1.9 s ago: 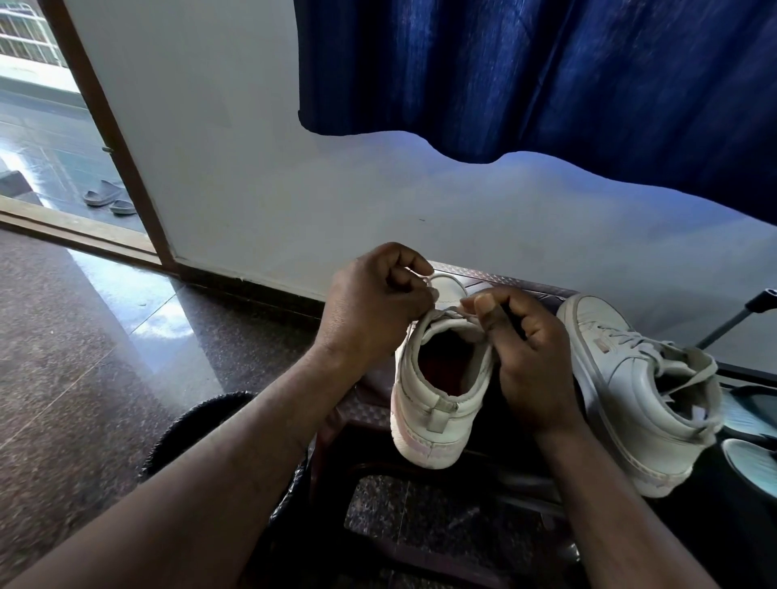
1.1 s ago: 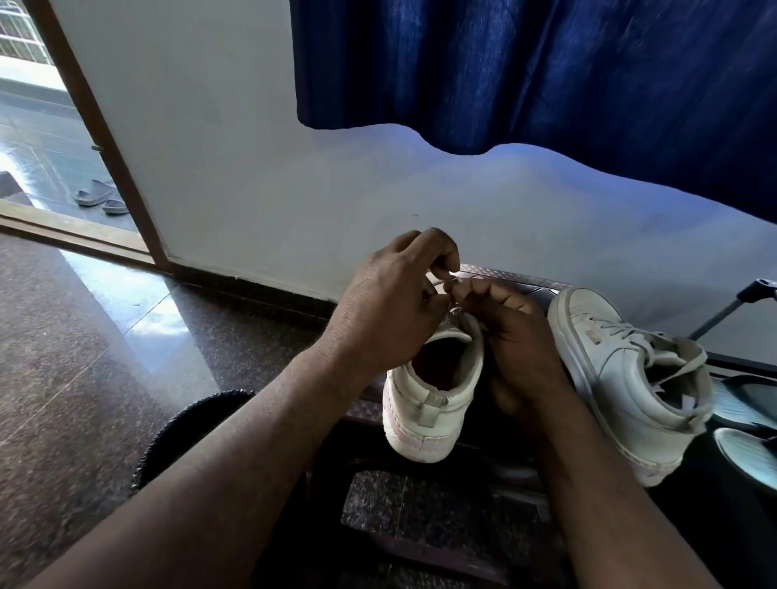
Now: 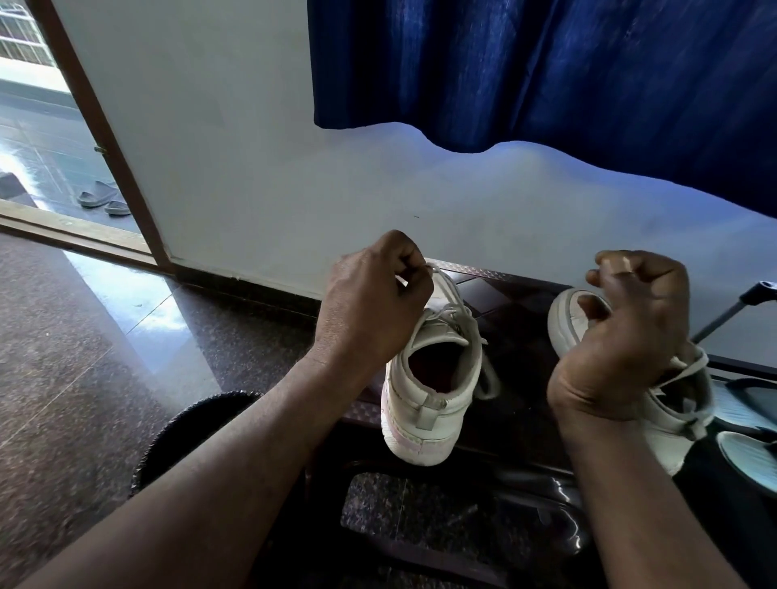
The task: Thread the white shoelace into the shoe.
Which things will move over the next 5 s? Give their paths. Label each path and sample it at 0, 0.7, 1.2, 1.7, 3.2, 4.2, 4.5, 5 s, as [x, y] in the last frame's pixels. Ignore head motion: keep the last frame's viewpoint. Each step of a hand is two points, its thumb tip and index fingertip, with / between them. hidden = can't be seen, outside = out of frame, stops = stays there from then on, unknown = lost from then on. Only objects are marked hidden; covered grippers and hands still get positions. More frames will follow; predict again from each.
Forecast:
white sneaker: [432, 370] [432, 370] [432, 370] [432, 370] [432, 370] [432, 370] [435, 380] [442, 387]
white shoelace: [459, 310] [465, 277] [467, 285] [451, 256] [462, 298] [451, 308] [465, 309] [473, 320]
left hand: [421, 268]/[421, 268] [427, 254]/[426, 251] [451, 258]/[446, 255] [377, 262]/[378, 259] [452, 291]/[466, 260] [444, 277]/[448, 273] [453, 300]/[466, 294] [455, 318]/[462, 298]
right hand: [613, 265]/[612, 264] [507, 260]/[473, 292] [484, 270]/[457, 299] [548, 259]/[534, 270] [480, 287]/[472, 301] [456, 309]/[474, 309] [467, 320]/[473, 326] [484, 328]/[480, 339]

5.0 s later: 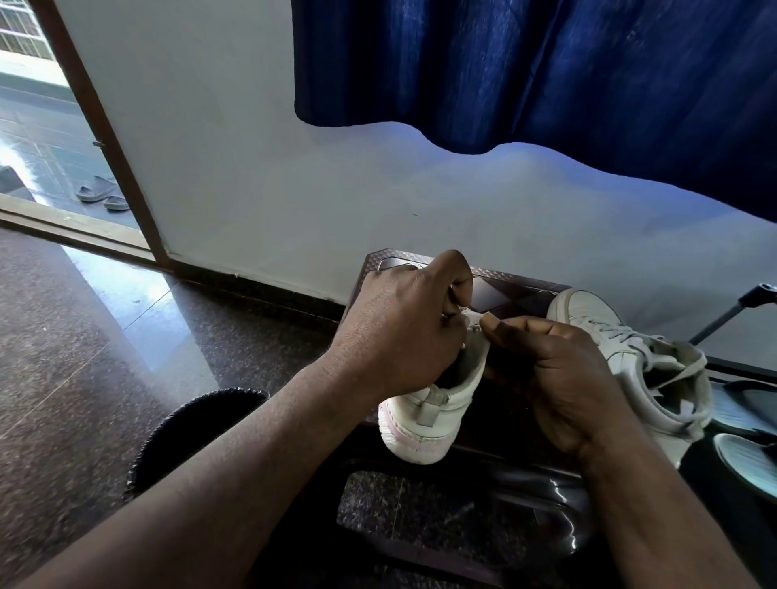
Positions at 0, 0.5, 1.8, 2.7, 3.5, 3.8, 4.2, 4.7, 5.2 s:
white sneaker: [439, 386] [437, 384] [433, 373] [429, 372] stops
white shoelace: [472, 319] [470, 313] [468, 310] [487, 312] [484, 317] [484, 321] [443, 312] [439, 312] [458, 316]
left hand: [454, 317]/[461, 297] [450, 310]/[451, 295] [445, 310]/[455, 302] [454, 302]/[445, 292] [457, 304]/[444, 294] [458, 307]/[447, 296] [420, 290]/[404, 320] [401, 309]/[390, 322] [444, 324]/[422, 306]
right hand: [483, 327]/[478, 339] [474, 329]/[473, 327] [472, 305]/[465, 325] [470, 304]/[458, 328] [506, 294]/[495, 323] [508, 300]/[502, 317] [471, 318]/[472, 319] [486, 312]/[499, 328] [441, 332]/[463, 318]

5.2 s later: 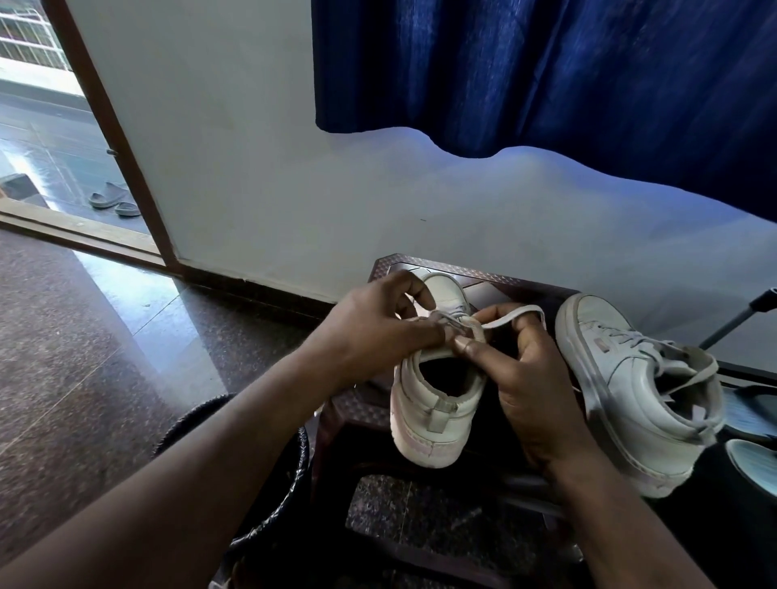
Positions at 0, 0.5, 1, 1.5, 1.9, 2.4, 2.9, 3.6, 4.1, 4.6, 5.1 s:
white sneaker: [437, 375] [448, 371] [461, 378] [457, 380] [454, 375] [456, 376] [460, 375] [468, 377] [468, 378] [652, 496] [652, 496]
white shoelace: [467, 321] [477, 320] [494, 320] [496, 318] [451, 316] [435, 314] [437, 313] [439, 312] [439, 309] [489, 301] [624, 142]
left hand: [454, 329]/[432, 311] [425, 322]/[431, 303] [460, 352]/[457, 335] [459, 321]/[460, 317] [461, 330]/[439, 303] [454, 343]/[431, 319] [433, 304]/[423, 328] [438, 304]/[426, 327] [428, 301]/[421, 325] [443, 244]/[456, 255] outside
right hand: [451, 337]/[473, 323] [493, 329]/[497, 328] [478, 330]/[500, 344] [483, 320]/[518, 303] [465, 328]/[470, 321] [471, 302]/[483, 306] [477, 302]/[488, 309] [470, 299]/[504, 322] [471, 299]/[511, 344] [568, 240]/[562, 253] outside

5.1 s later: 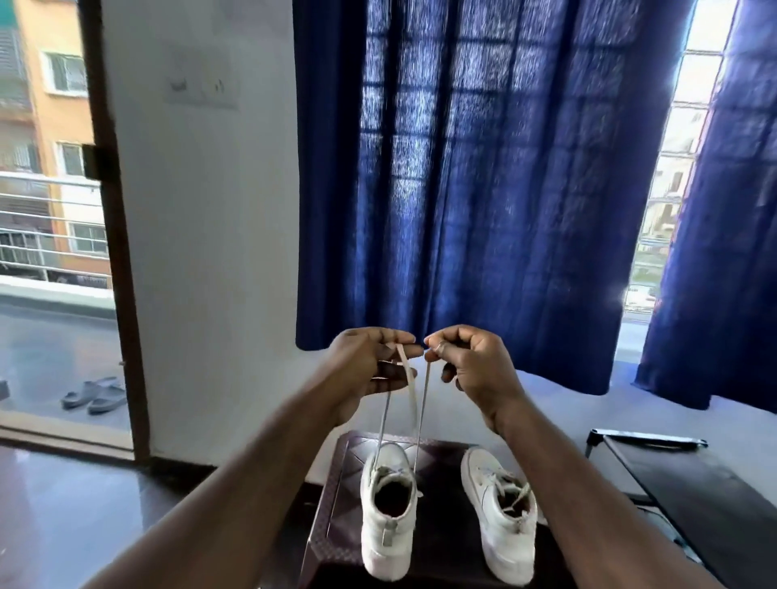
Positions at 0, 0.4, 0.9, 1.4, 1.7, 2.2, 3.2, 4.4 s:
white shoelace: [407, 407] [407, 388] [421, 367] [416, 362] [418, 357] [415, 355] [411, 357] [412, 441]
left hand: [384, 351]/[411, 343] [404, 307]/[417, 307] [434, 265]/[436, 275] [430, 252]/[430, 257] [438, 250]/[434, 253] [437, 247]/[434, 249] [423, 256]/[430, 265] [423, 416]/[423, 414]
right hand: [439, 343]/[428, 344] [444, 303]/[435, 293] [461, 268]/[447, 263] [459, 265]/[455, 256] [453, 258]/[446, 252] [443, 256]/[437, 249] [410, 321]/[405, 321] [425, 465]/[418, 444]

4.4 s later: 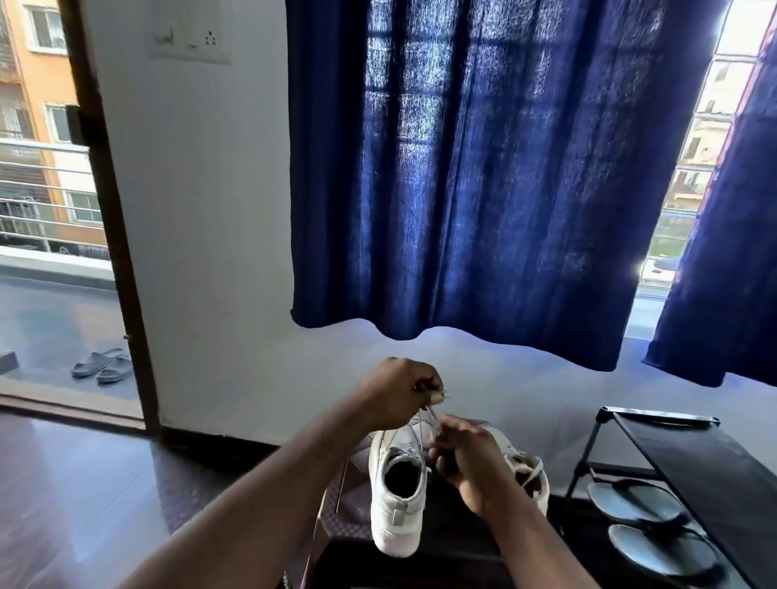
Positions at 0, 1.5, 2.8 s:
white sneaker: [398, 488] [391, 494] outside
white sneaker: [520, 476] [520, 476] outside
white shoelace: [425, 420] [409, 462] [750, 497]
left hand: [437, 395]/[437, 393] [402, 477]/[399, 476] [719, 540]/[727, 533]
right hand: [438, 444]/[431, 422] [418, 487]/[414, 478] [754, 581]/outside

